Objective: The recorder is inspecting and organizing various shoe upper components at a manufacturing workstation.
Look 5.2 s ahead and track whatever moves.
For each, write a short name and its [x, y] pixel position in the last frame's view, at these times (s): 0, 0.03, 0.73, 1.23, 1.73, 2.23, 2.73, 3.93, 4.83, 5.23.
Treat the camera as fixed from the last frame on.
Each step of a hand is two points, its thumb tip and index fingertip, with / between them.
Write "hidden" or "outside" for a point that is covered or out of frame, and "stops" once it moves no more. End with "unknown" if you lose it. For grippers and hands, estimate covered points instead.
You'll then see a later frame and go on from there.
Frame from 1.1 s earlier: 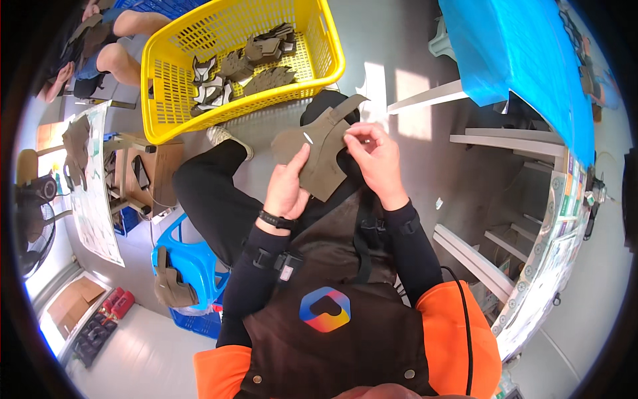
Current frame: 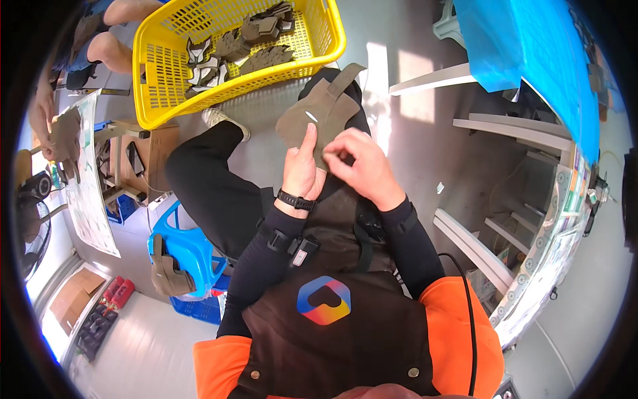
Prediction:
brown shoe upper piece with strap: [319, 117] [319, 117] [321, 114] [322, 112] [324, 111] [215, 138] [179, 270] hidden hidden hidden
left hand: [310, 125]/[325, 123] [310, 125]/[325, 123] [311, 124]/[331, 126] [311, 122]/[332, 125] [314, 119]/[337, 126] [207, 154]/[203, 136] [172, 288]/[171, 294] [247, 82]/[243, 68] [239, 86]/[250, 80] [234, 77]/[237, 75]
right hand: [330, 158]/[331, 149] [329, 161]/[330, 153] [332, 168]/[334, 159] [334, 164]/[335, 157] [338, 160]/[340, 152] [365, 132]/[365, 127] [346, 114]/[340, 110] [339, 115]/[334, 106] [356, 124]/[357, 116] [354, 123]/[350, 107]

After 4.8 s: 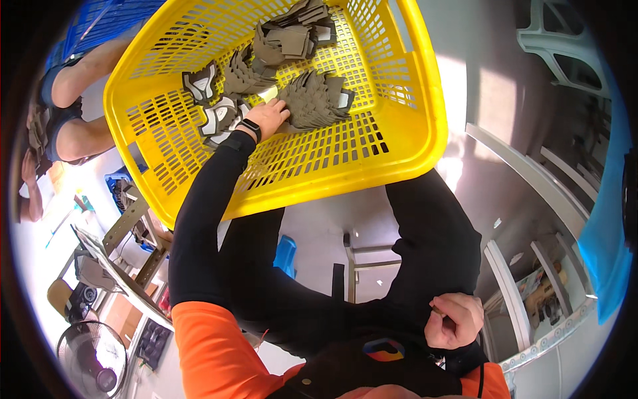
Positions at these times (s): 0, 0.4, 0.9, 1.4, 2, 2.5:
brown shoe upper piece with strap: hidden hidden [319, 325] [394, 301] stops
left hand: [271, 125]/[285, 113] [262, 120]/[266, 115] [271, 334]/[266, 326] [403, 283]/[400, 268] [408, 275]/[409, 266] [406, 276]/[409, 267]
right hand: [435, 308]/[439, 299] [433, 296]/[435, 290] [443, 311]/[439, 303] [429, 286]/[428, 278] [420, 288]/[424, 284] [424, 278]/[428, 272]

